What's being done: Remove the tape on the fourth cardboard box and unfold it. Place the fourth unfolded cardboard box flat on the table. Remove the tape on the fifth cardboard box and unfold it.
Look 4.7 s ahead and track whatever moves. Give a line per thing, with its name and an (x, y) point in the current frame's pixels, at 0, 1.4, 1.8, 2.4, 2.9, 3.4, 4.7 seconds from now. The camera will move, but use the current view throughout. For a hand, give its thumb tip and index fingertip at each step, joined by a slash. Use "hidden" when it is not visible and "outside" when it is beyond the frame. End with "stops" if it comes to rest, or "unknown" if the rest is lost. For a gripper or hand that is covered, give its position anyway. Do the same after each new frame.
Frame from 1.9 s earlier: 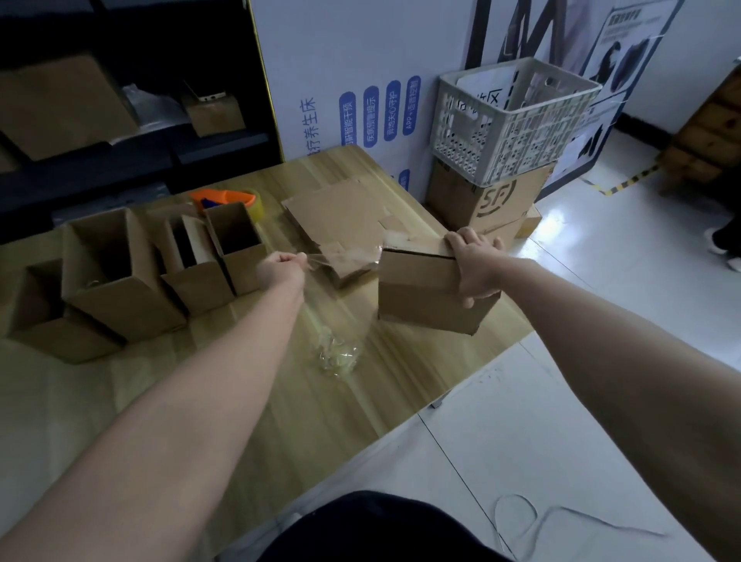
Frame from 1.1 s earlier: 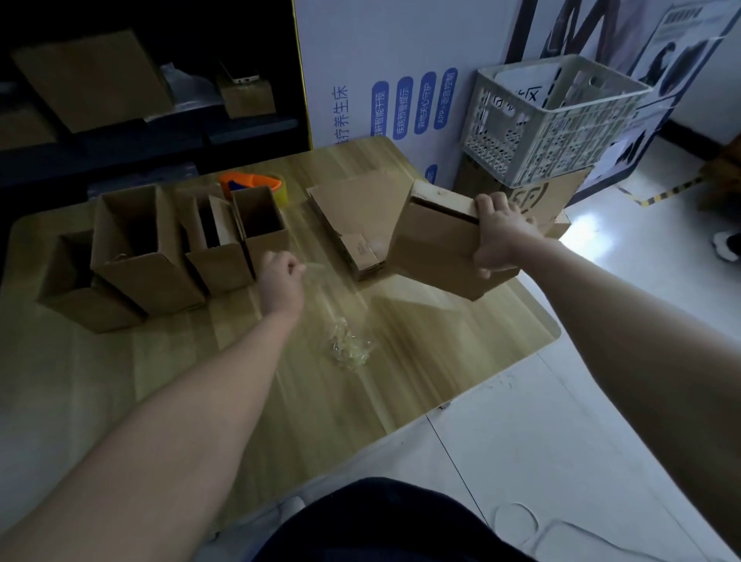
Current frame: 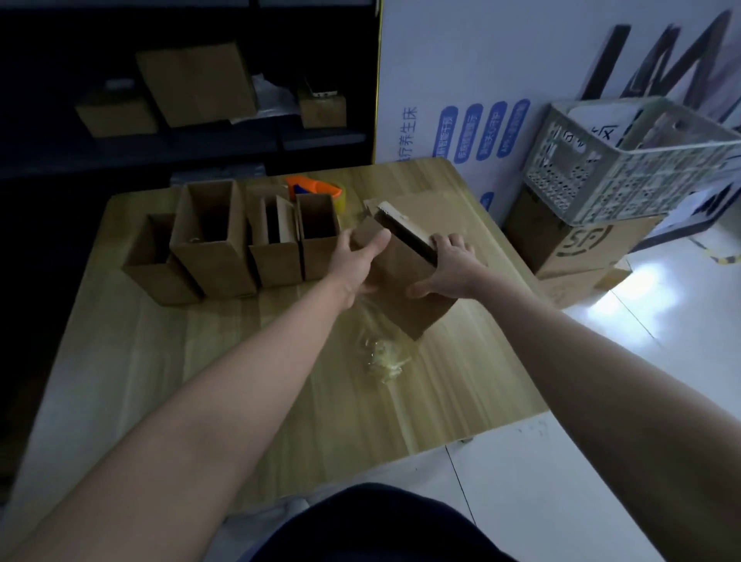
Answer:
brown cardboard box: (405, 269) (320, 234) (316, 181) (267, 193) (366, 259) (479, 346) (400, 332)
left hand: (390, 229)/(362, 229) (323, 212)/(330, 230) (307, 202)/(321, 208) (332, 174)/(343, 196) (363, 259)/(363, 247) (426, 353)/(419, 348) (230, 241)/(244, 240)
right hand: (407, 291)/(432, 237) (391, 208)/(400, 219) (413, 216)/(472, 190) (408, 233)/(382, 227) (434, 268)/(482, 251) (511, 345)/(527, 337) (260, 234)/(252, 209)

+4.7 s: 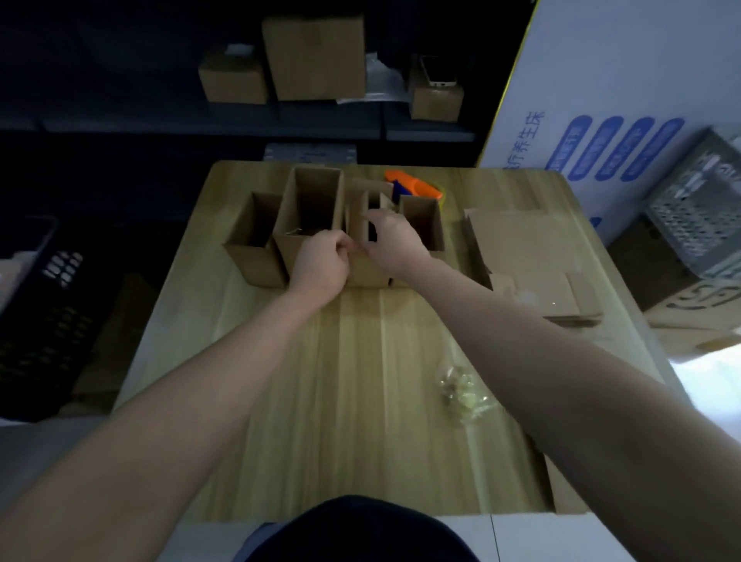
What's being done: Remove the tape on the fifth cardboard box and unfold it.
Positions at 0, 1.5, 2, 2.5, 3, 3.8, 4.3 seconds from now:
large brown cardboard box: (310, 220) (428, 253) (387, 317) (373, 327) stops
left hand: (340, 244)/(352, 244) (376, 219)/(372, 222) (335, 301)/(336, 289) (325, 313)/(320, 298) (322, 307)/(322, 312) (337, 314)/(342, 300) (330, 308)/(336, 316)
right hand: (369, 241)/(364, 211) (499, 199)/(495, 211) (438, 288)/(433, 294) (368, 348)/(376, 267) (375, 353)/(381, 268) stops

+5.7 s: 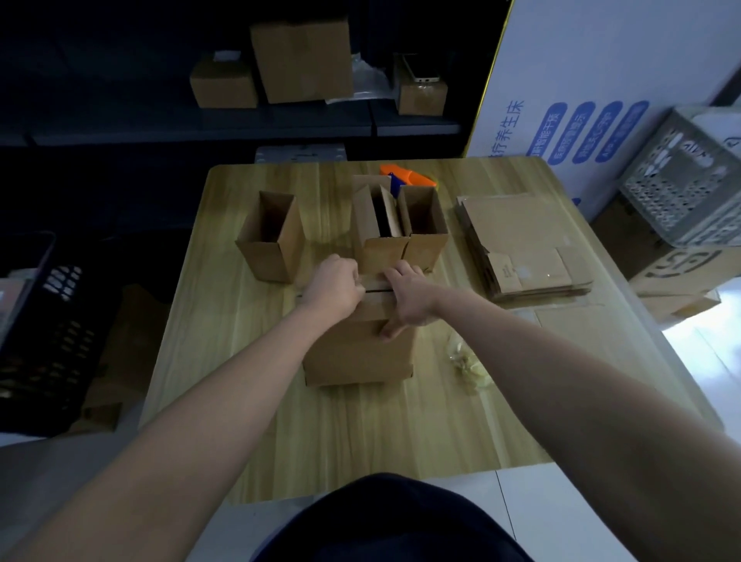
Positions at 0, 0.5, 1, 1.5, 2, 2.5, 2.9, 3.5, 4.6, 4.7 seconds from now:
large brown cardboard box: (360, 334) (358, 315) (363, 318) (382, 305) (380, 308) (502, 254) (564, 283) (528, 273) (359, 306) (362, 298)
strip of clear tape: (370, 289) (336, 280) (350, 280) (324, 265) (340, 268) (387, 263) (476, 336) (468, 350) hidden hidden
left hand: (361, 282)/(355, 284) (302, 265)/(301, 256) (342, 271)/(334, 275) (306, 267)/(303, 257) (338, 260)/(330, 274) (384, 260)/(384, 264) (468, 339)/(471, 335) (463, 353)/(450, 332) (315, 314)/(317, 299) (316, 319)/(316, 297)
right hand: (376, 336)/(378, 269) (384, 330)/(386, 260) (365, 331)/(371, 259) (383, 326)/(395, 253) (369, 322)/(381, 253) (498, 280)/(548, 216) (557, 308)/(623, 247) (529, 305)/(582, 235) (411, 299)/(435, 298) (414, 297)/(434, 299)

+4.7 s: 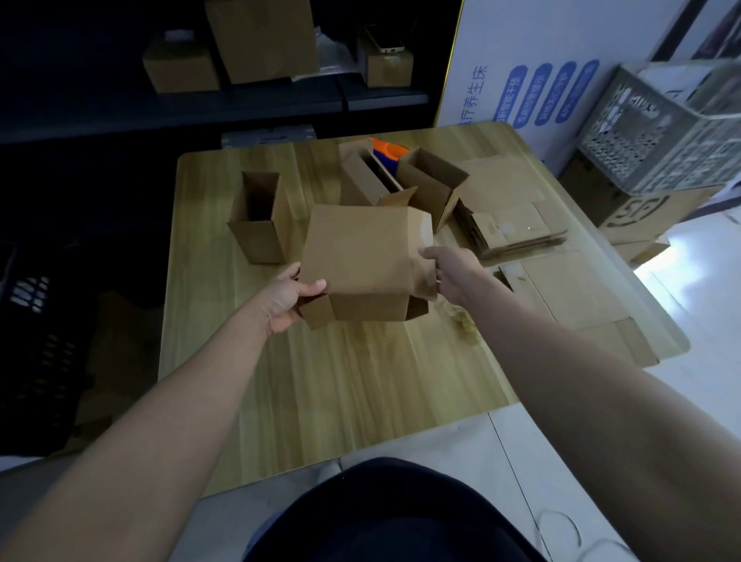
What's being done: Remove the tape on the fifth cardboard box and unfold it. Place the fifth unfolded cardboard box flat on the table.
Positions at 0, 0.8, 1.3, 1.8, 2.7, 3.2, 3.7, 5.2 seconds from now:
large brown cardboard box: (366, 263) (376, 270) (389, 280) (397, 289) (386, 276) (391, 276) (386, 286) (367, 320)
left hand: (324, 288)/(319, 269) (313, 300)/(311, 272) (338, 297)/(334, 278) (356, 275)/(328, 258) (361, 275)/(333, 283) (368, 265)/(364, 286) (337, 267)/(333, 285) (349, 345)/(331, 295)
right hand: (417, 255)/(433, 257) (436, 216)/(449, 233) (400, 291)/(419, 231) (386, 278)/(421, 221) (381, 252)/(430, 216) (385, 255)/(436, 220) (383, 249)/(431, 243) (383, 347)/(385, 301)

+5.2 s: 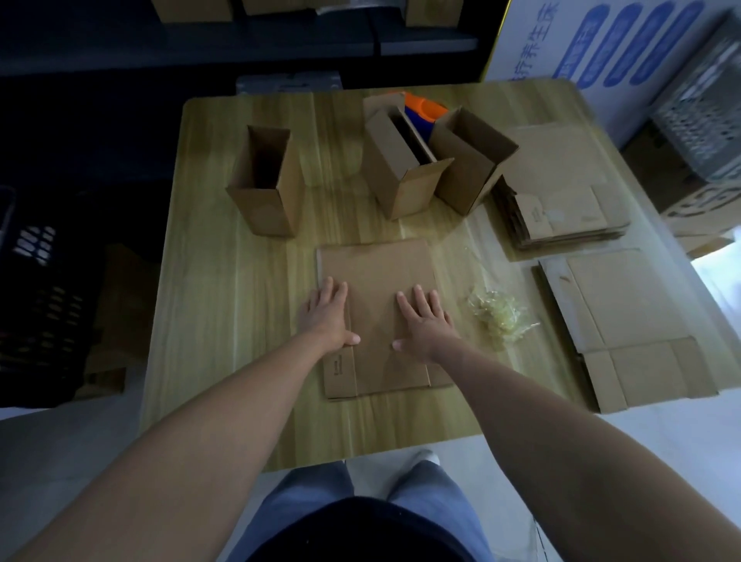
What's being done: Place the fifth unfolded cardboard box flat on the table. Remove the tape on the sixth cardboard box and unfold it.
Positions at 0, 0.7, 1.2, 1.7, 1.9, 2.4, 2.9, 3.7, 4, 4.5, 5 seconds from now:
large brown cardboard box: (377, 317) (346, 335) (245, 347) (254, 346) stops
small brown cardboard box: (267, 182) (267, 182) (267, 182) (268, 180) (300, 185) (369, 249) (419, 291) (426, 297) stops
left hand: (357, 338)/(341, 279) (319, 332)/(288, 303) (232, 315)/(196, 294) (261, 195)/(262, 197) (276, 171)/(277, 175) (359, 192)/(359, 165) (394, 299)/(388, 267) (399, 290)/(407, 286) (403, 290)/(413, 277) (436, 301)/(418, 275) (433, 294)/(420, 270)
right hand: (394, 343)/(401, 290) (397, 331)/(412, 310) (309, 326)/(324, 304) (336, 232)/(349, 209) (337, 203)/(352, 145) (393, 204)/(394, 217) (436, 268)/(440, 264) (441, 278)/(453, 271) (441, 279)/(457, 273) (441, 278)/(458, 278) (442, 279)/(455, 280)

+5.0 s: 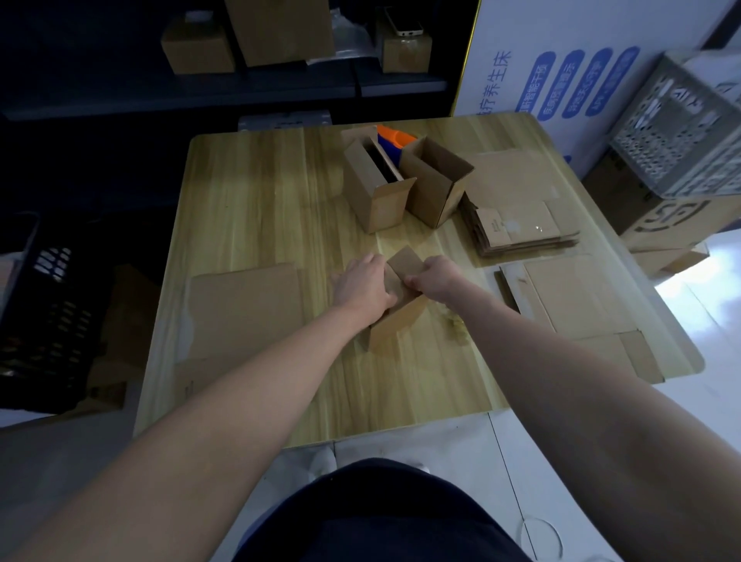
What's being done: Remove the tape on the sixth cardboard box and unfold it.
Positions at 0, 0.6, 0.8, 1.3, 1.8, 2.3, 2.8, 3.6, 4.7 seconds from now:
small brown cardboard box: (397, 297) (392, 297) (393, 300) (374, 262) (385, 279) (386, 280) (388, 281) (378, 284) (383, 295)
left hand: (396, 289)/(385, 269) (367, 292)/(357, 279) (389, 316)/(360, 262) (333, 237)/(341, 262) (349, 271)/(348, 262) (349, 270)/(355, 274) (370, 276)/(366, 276) (368, 294)/(350, 271) (356, 280)/(357, 274)
right hand: (405, 277)/(417, 279) (405, 275)/(423, 276) (410, 258)/(416, 268) (398, 241)/(398, 245) (398, 245)/(411, 245) (398, 243)/(405, 253) (400, 246)/(412, 254) (384, 250)/(393, 252) (373, 247)/(385, 260)

